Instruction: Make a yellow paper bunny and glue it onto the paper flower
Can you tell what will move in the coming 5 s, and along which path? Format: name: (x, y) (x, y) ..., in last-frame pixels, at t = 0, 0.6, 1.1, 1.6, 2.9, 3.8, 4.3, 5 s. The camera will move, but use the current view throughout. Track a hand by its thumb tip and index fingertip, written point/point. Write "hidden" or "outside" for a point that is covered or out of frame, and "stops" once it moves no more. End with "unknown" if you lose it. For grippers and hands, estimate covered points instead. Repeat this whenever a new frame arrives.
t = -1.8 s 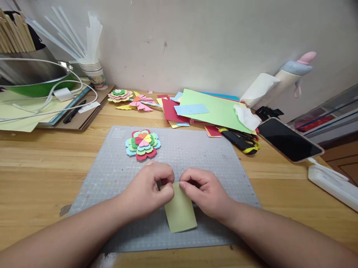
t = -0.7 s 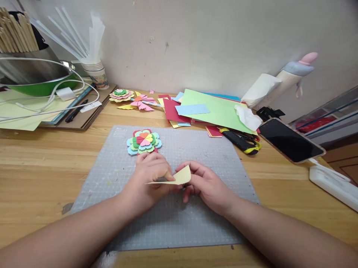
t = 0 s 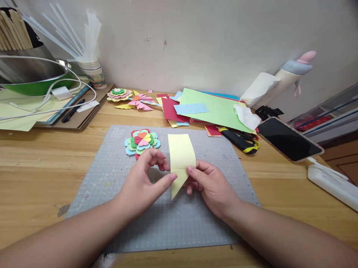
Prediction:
folded yellow paper: (181, 162) (180, 161) (182, 171) (181, 187) (178, 199) (183, 183) (182, 170) (186, 219)
left hand: (171, 171)/(165, 161) (173, 174)/(177, 166) (173, 177)/(179, 174) (176, 186)/(179, 189) (176, 184)/(173, 191) (171, 172)/(166, 179) (178, 178)/(171, 175) (178, 201)/(171, 204)
right hand: (185, 168)/(180, 172) (179, 179)/(174, 183) (181, 183)/(173, 183) (188, 191)/(187, 193) (186, 188)/(191, 196) (199, 166)/(203, 175) (198, 170)/(198, 177) (180, 205)/(183, 206)

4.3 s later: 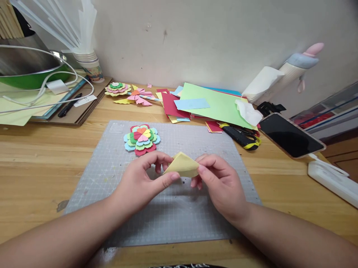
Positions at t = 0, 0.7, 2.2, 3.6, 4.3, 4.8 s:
folded yellow paper: (182, 165) (186, 214) (180, 157) (175, 162) (173, 171) (173, 179)
left hand: (178, 174)/(170, 171) (178, 197)/(171, 199) (161, 153)/(156, 157) (171, 160)/(166, 152) (169, 171)/(164, 168) (167, 184)/(163, 191)
right hand: (198, 166)/(198, 173) (180, 201)/(183, 202) (196, 144)/(199, 149) (183, 169)/(182, 157) (180, 173)/(181, 180) (179, 184)/(179, 188)

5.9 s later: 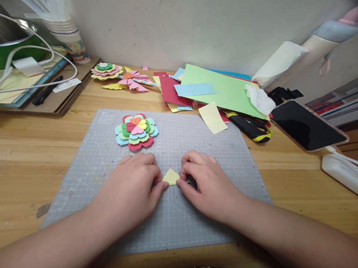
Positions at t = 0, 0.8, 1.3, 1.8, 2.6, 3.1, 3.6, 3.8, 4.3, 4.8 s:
folded yellow paper: (171, 177) (171, 178) (172, 178) (171, 178) (183, 174) (179, 179) (183, 174) (181, 169) (184, 175) (185, 180)
left hand: (166, 181)/(157, 189) (163, 182)/(155, 189) (154, 187)/(160, 189) (154, 195)/(167, 192) (177, 183)/(171, 189) (180, 175)/(174, 183) (173, 171)/(179, 161) (180, 178)/(180, 184) (174, 181)/(183, 181) (184, 181)/(175, 182)
right hand: (182, 178)/(184, 183) (181, 179)/(183, 184) (182, 180)/(184, 184) (183, 178)/(185, 183) (183, 185)/(183, 168) (176, 177)/(187, 183) (182, 171)/(189, 178) (181, 170)/(185, 179) (185, 168)/(187, 175) (182, 177)/(186, 180)

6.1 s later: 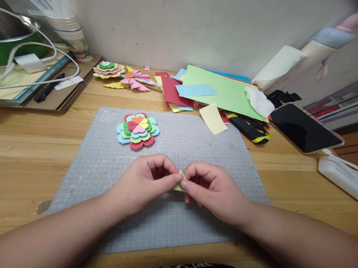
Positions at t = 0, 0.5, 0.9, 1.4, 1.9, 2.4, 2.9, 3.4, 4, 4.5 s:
folded yellow paper: (181, 182) (180, 183) (180, 186) (180, 187) (180, 188) (190, 170) (188, 169) (188, 171) (184, 167) (178, 171)
left hand: (186, 177)/(176, 180) (187, 180)/(178, 184) (186, 179)/(176, 185) (185, 180)/(178, 185) (185, 179)/(178, 184) (179, 176)/(175, 181) (177, 174)/(173, 180) (179, 174)/(173, 180) (180, 180)/(174, 184) (181, 170)/(177, 176)
right hand: (176, 184)/(185, 188) (175, 188)/(186, 191) (176, 187)/(186, 193) (175, 189)/(188, 194) (177, 190)/(189, 193) (186, 173)/(189, 173) (191, 163)/(188, 174) (196, 157)/(193, 166) (185, 172)/(192, 177) (180, 184)/(185, 182)

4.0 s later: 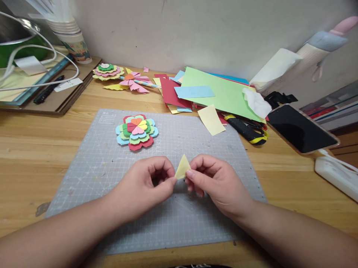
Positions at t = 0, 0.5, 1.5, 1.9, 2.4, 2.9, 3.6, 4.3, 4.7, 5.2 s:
folded yellow paper: (182, 168) (176, 172) (178, 179) (180, 180) (182, 193) (181, 200) (189, 184) (182, 199) (185, 177) hidden
left hand: (179, 181)/(173, 184) (180, 170)/(175, 177) (184, 181)/(179, 186) (183, 179)/(179, 184) (183, 180)/(180, 188) (177, 194)/(176, 201) (168, 177)/(163, 185) (172, 195)/(173, 202) (174, 171)/(173, 174) (179, 191)/(177, 201)
right hand: (184, 173)/(190, 178) (179, 185)/(184, 183) (185, 181)/(193, 187) (187, 186)/(194, 197) (187, 191)/(198, 197) (186, 201)/(196, 208) (192, 181)/(204, 192) (185, 194)/(195, 207) (191, 173)/(196, 185) (188, 190)/(190, 203)

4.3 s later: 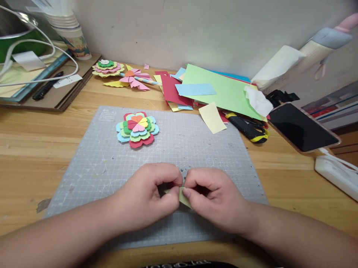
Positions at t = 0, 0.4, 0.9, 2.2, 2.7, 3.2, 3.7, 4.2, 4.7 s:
folded yellow paper: (183, 197) (186, 175) hidden (182, 198) (185, 182) (182, 183) (180, 177) (185, 185) (185, 179)
left hand: (173, 193)/(174, 199) (175, 168)/(174, 172) (180, 189)/(178, 198) (172, 191)/(168, 199) (174, 176)/(181, 179) (181, 177)/(179, 184) (178, 178)/(179, 185) (170, 183)/(168, 188) (182, 174)/(179, 187)
right hand: (186, 192)/(195, 204) (192, 170)/(197, 182) (189, 188)/(191, 200) (183, 196)/(192, 199) (185, 168)/(196, 180) (184, 181)/(194, 191) (187, 180)/(191, 189) (190, 184)/(197, 194) (188, 174)/(195, 182)

